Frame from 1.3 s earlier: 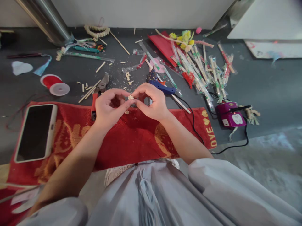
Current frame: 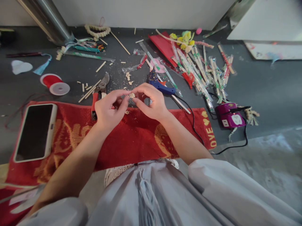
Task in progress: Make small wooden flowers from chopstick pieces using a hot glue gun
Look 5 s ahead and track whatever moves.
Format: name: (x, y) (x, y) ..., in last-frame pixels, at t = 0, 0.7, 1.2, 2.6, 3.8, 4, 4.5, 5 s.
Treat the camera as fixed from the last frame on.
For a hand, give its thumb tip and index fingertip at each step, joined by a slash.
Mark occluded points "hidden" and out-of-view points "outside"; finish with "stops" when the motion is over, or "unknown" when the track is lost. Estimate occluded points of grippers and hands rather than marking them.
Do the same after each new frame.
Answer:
left hand: (127, 97)/(131, 94) (128, 98)/(130, 96) (127, 99)/(130, 96) (125, 99)/(127, 98) (124, 101)/(123, 99) (124, 101)/(124, 100) (123, 101)/(123, 99) (122, 95)/(122, 94)

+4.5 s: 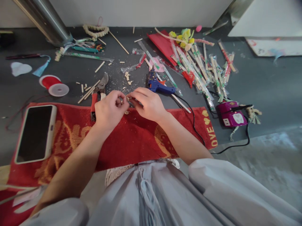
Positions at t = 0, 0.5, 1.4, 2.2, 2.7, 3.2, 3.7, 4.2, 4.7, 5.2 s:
small wooden flower: (129, 98) (130, 96) (130, 95) (129, 96) (129, 98) (129, 98) (130, 97) (132, 98) (133, 102) (132, 105)
left hand: (122, 101)/(122, 100) (121, 95)/(121, 94) (125, 97)/(125, 95) (125, 99)/(126, 98) (124, 101)/(125, 101) (124, 102)/(123, 101) (116, 97)/(116, 97) (120, 96)/(118, 97) (120, 97)/(120, 96) (120, 97)/(117, 98)
right hand: (131, 99)/(127, 99) (132, 96)/(127, 96) (133, 96)/(128, 95) (131, 97)/(127, 96) (132, 98)/(127, 99) (132, 99)/(128, 100) (132, 97)/(128, 98) (134, 99)/(131, 99) (138, 101)/(132, 102) (132, 104)/(130, 103)

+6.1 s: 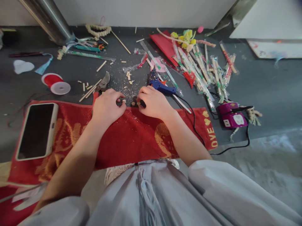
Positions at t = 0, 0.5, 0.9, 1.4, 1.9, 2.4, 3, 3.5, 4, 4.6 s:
small wooden flower: (124, 101) (124, 101) (129, 96) (129, 98) (128, 104) stops
left hand: (122, 102)/(124, 100) (123, 103)/(124, 102) (129, 98)/(128, 94) (129, 102)/(129, 98) (127, 106)/(128, 105) (126, 106)/(128, 105) (126, 106)/(127, 102) (118, 97)/(121, 96) stops
right hand: (141, 105)/(139, 103) (143, 103)/(139, 101) (135, 98)/(133, 98) (134, 97)/(133, 100) (137, 96)/(135, 99) (137, 96)/(134, 99) (136, 96)/(135, 99) (156, 85)/(153, 85) (160, 92)/(164, 82) (160, 86)/(161, 78)

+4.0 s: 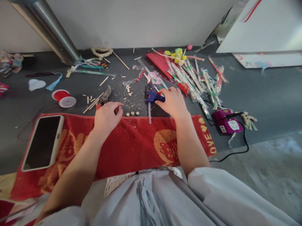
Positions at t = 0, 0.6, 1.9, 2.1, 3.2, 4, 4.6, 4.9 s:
blue hot glue gun: (152, 96) (153, 92) (164, 77) (164, 77) (163, 77) (159, 79) (151, 84) (147, 87)
short chopstick piece: hidden hidden hidden hidden (128, 88) (130, 100) (122, 97) (118, 96)
left hand: (119, 109)/(122, 106) (119, 109)/(123, 106) (128, 96)/(128, 95) (129, 96)/(128, 97) (127, 91)/(125, 93) (129, 100)/(127, 103) (122, 97)/(120, 100) (119, 94)/(116, 100)
right hand: (157, 102)/(160, 93) (158, 97)/(158, 89) (154, 85)/(156, 89) (153, 85)/(155, 89) (152, 87)/(153, 89) (148, 89)/(149, 90) (142, 93)/(144, 98) (145, 94)/(142, 105)

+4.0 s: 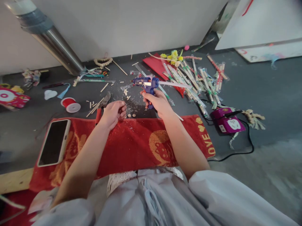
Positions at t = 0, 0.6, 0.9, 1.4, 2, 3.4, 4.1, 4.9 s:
blue hot glue gun: (148, 83) (134, 89) (120, 92) (119, 95) (120, 96) (121, 97) (150, 92) (147, 97)
short chopstick piece: (125, 104) (117, 101) (113, 100) stops
left hand: (124, 104)/(122, 107) (118, 101)/(115, 105) (114, 99)/(112, 104) (114, 99)/(110, 104) (115, 99)/(111, 104) (113, 100)/(110, 103) (115, 99)/(111, 102) (116, 100)/(113, 103)
right hand: (141, 92)/(142, 94) (133, 97)/(137, 101) (133, 98)/(134, 108) (134, 101)/(139, 111) (134, 103)/(140, 112) (135, 103)/(140, 112) (159, 99)/(161, 91) (133, 100)/(133, 102)

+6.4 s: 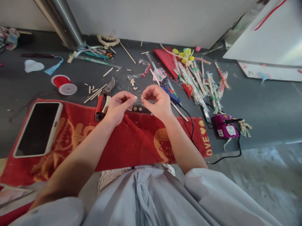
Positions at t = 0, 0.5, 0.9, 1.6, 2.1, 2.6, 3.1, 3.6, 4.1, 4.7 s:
right hand: (142, 99)/(144, 95) (140, 100)/(140, 97) (140, 97)/(139, 97) (136, 99)/(138, 98) (137, 99)/(138, 97) (136, 98)/(136, 98) stops

